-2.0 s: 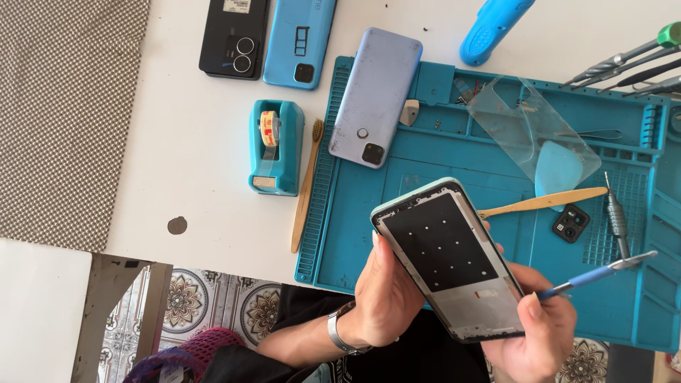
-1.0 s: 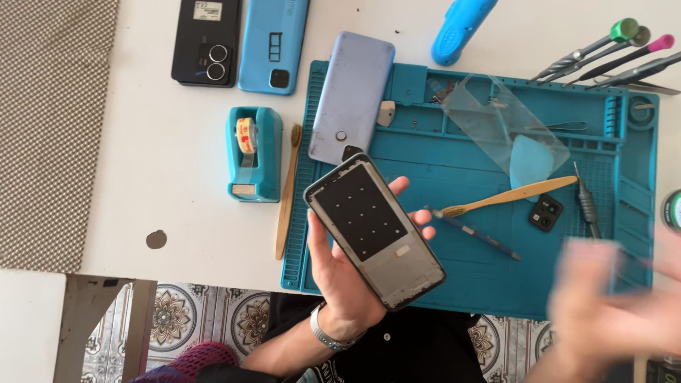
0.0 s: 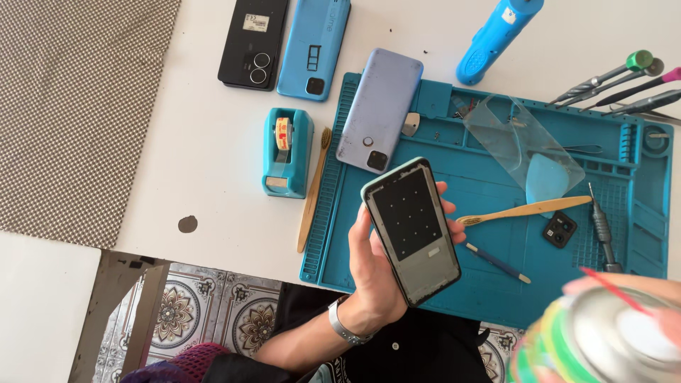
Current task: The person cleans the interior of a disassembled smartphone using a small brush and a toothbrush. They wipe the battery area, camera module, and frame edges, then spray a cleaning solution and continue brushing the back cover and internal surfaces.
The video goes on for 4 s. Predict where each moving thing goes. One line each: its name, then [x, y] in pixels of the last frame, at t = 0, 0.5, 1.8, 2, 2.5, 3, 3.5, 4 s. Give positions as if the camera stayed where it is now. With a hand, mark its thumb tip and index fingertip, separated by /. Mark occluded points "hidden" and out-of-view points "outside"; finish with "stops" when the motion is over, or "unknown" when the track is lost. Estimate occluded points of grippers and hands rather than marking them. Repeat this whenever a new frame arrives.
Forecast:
disassembled phone frame: [411, 232] [406, 231] [399, 232] [395, 227] [401, 233] [392, 229] [398, 229] [409, 237]
green spray can: [591, 343] [555, 341] [554, 330] [558, 378] outside outside stops
bamboo toothbrush: [524, 210] [524, 210] [524, 210] [524, 210] [524, 210] [524, 210] [524, 210] [481, 172]
left hand: [361, 203]/[436, 186] [357, 205]/[420, 182] [346, 204]/[418, 184] [341, 197]/[420, 180] [346, 199]/[428, 190] [334, 201]/[417, 186] [343, 194]/[425, 185] [362, 194]/[439, 192]
right hand: [529, 328]/[585, 277] [507, 363]/[522, 299] [533, 360]/[530, 262] outside/[504, 308] [579, 290]/[633, 244] [581, 272]/[613, 243] [533, 221]/[532, 202] [500, 186]/[470, 165]

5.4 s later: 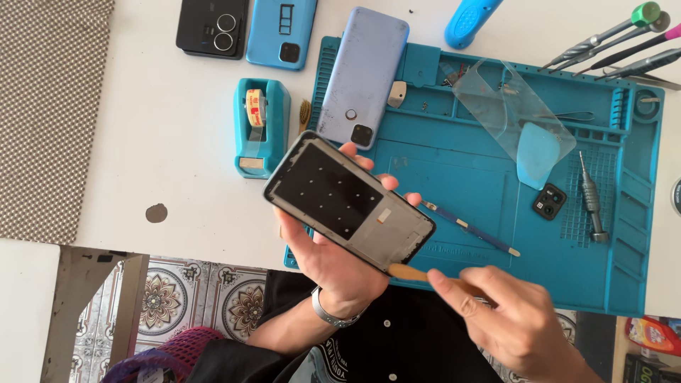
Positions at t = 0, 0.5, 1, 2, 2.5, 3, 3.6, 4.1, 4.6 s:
disassembled phone frame: [349, 204] [406, 218] [436, 240] [428, 232] [424, 229] [423, 231] [421, 231] [420, 232] [414, 220]
bamboo toothbrush: [452, 283] [443, 259] [467, 196] [473, 194] [483, 182] [495, 186] [499, 186] [495, 182] [503, 176]
left hand: [273, 211]/[349, 148] [362, 185]/[429, 162] [388, 201]/[462, 204] [381, 192]/[458, 191] [377, 184]/[459, 194] [378, 186]/[462, 188] [374, 189]/[457, 185] [373, 191]/[454, 186] [364, 184]/[442, 168]
right hand: [459, 292]/[432, 273] [450, 273]/[423, 251] [485, 217]/[452, 185] [495, 213]/[467, 185] [508, 196]/[474, 170] [516, 199]/[486, 175] [524, 193]/[493, 172] [511, 187]/[488, 167] [519, 180]/[502, 160]

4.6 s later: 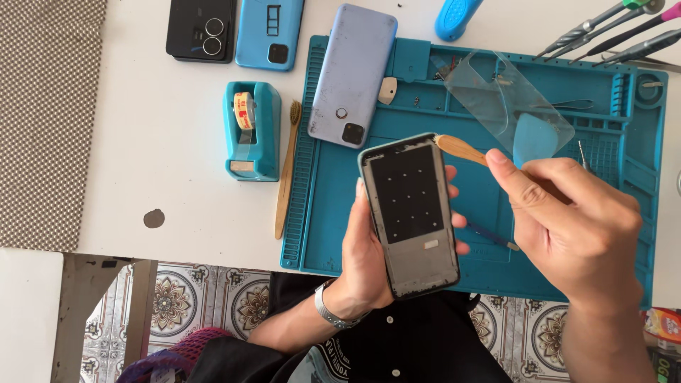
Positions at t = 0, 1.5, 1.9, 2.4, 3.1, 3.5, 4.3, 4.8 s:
disassembled phone frame: [409, 215] [360, 208] [382, 216] [381, 214] [379, 209] [380, 212] [388, 222] [383, 222]
bamboo toothbrush: [500, 166] [445, 96] [455, 150] [468, 206] [434, 247] [424, 247] [512, 209] [477, 191]
left hand: [357, 180]/[436, 161] [300, 195]/[358, 153] [317, 196]/[399, 166] [320, 189]/[386, 159] [322, 182]/[404, 157] [327, 187]/[401, 162] [332, 180]/[420, 168] [328, 187]/[410, 168]
right hand: [515, 170]/[495, 150] [434, 104]/[443, 102] [447, 162]/[429, 133] [482, 215]/[439, 192] [452, 253]/[406, 236] [438, 254]/[392, 233] [531, 221]/[499, 203] [492, 195]/[454, 183]

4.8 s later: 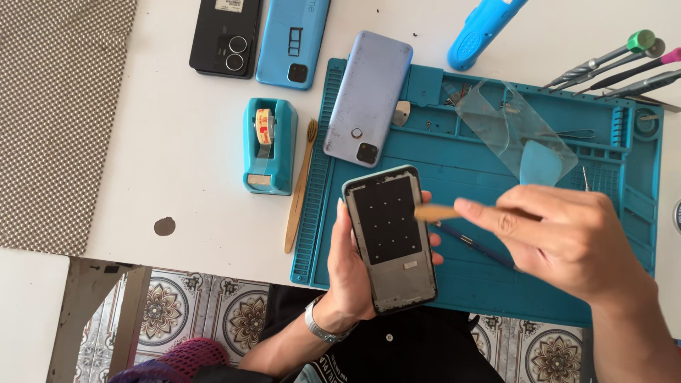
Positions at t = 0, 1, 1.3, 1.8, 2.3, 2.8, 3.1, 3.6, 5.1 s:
disassembled phone frame: [389, 239] [356, 225] [351, 223] [368, 232] [367, 233] [373, 229] [382, 237] stops
blue pry tool: [477, 246] [477, 246] [477, 246] [471, 233] [523, 232] [534, 264] [539, 292] [528, 296] [526, 292]
bamboo toothbrush: [481, 214] [478, 242] [522, 195] stops
left hand: [337, 203]/[416, 189] [290, 215]/[357, 171] [283, 225]/[340, 171] [290, 253]/[357, 179] [338, 246]/[356, 183] [380, 233]/[362, 183] [409, 244]/[367, 186] [410, 249]/[366, 189] [410, 250]/[372, 191]
right hand: [495, 218]/[460, 205] [477, 252]/[472, 218] [492, 219]/[500, 195] [489, 258]/[488, 237] [526, 265]/[516, 247] [524, 264]/[512, 243] [528, 282]/[520, 256] [509, 286]/[497, 271] [511, 280]/[500, 268]

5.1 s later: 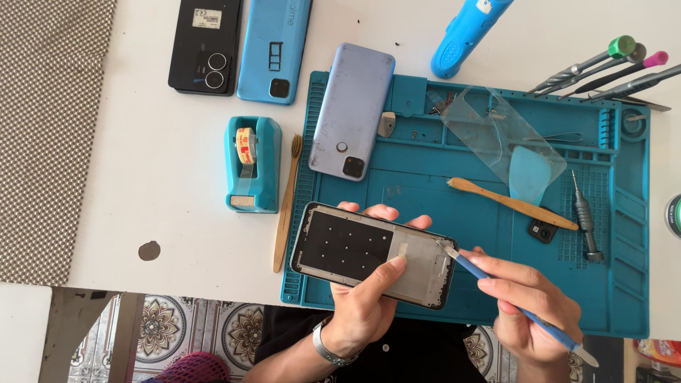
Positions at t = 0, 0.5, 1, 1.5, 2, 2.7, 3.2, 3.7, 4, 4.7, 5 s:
disassembled phone frame: [375, 255] [374, 256] [375, 256] [377, 255] [385, 258] [391, 256] [398, 263] [397, 263] [400, 264] [405, 266] [409, 270]
blue pry tool: [518, 304] [524, 298] [514, 308] [525, 301] [541, 294] [473, 296] [473, 295] [479, 313] [480, 294] [494, 272] [486, 267]
small thin strip: hidden hidden hidden hidden hidden hidden hidden hidden [451, 265] [461, 249] [502, 222]
left hand: [401, 264]/[361, 205] [402, 266]/[365, 205] [405, 265]/[368, 206] [405, 265]/[372, 204] [410, 273]/[383, 206] [414, 274]/[397, 204] [416, 263]/[406, 209] [414, 261]/[409, 211] [412, 259]/[408, 209] [419, 264]/[417, 211] [423, 270]/[423, 217]
right hand: [504, 291]/[493, 278] [511, 278]/[499, 275] [494, 283]/[485, 276] [513, 281]/[499, 276] [544, 287]/[524, 277] [474, 280]/[457, 255] [467, 277]/[468, 256] [482, 287]/[460, 261] [471, 280]/[466, 261] [483, 256]/[478, 242] [488, 250]/[479, 238]

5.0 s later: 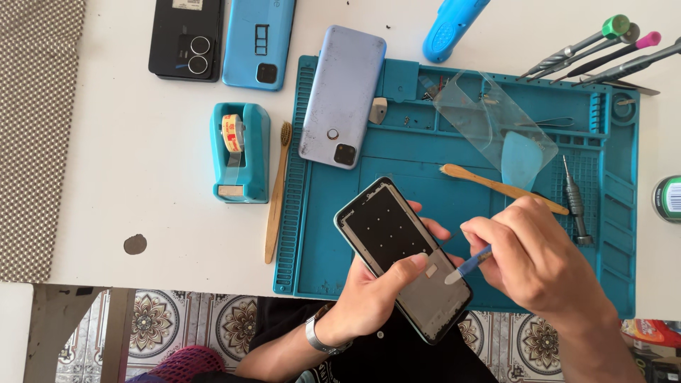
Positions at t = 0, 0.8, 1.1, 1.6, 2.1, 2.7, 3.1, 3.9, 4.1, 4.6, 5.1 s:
disassembled phone frame: [403, 261] [390, 258] [392, 259] [390, 263] [390, 262] [390, 264] [392, 266] [400, 269] [399, 266] [400, 267] [402, 270]
blue pry tool: [482, 255] [646, 163] outside [661, 85] [659, 87] [599, 175] [528, 194] stops
metal tweezers: [632, 87] [632, 87] [632, 87] [629, 87] [644, 95] [587, 175] [582, 201] [460, 245] [456, 244] [457, 248] [470, 238]
small thin strip: [494, 211] [588, 147] stops
left hand: [418, 260]/[417, 206] [393, 249]/[399, 200] [387, 244]/[403, 201] [364, 235]/[401, 203] [365, 235]/[401, 204] [365, 234]/[403, 205] [377, 239]/[408, 209] [393, 252]/[422, 216] [390, 250]/[419, 213] [390, 247]/[421, 214] [391, 248]/[426, 222]
right hand: [483, 238]/[474, 226] [621, 167]/[627, 173] [672, 105]/[674, 87] [641, 90]/[639, 89] [639, 100]/[656, 95] [602, 187]/[623, 179] [565, 208]/[592, 174] [477, 252]/[460, 220] [474, 243]/[457, 219] [485, 244]/[466, 229] [507, 232]/[486, 223]

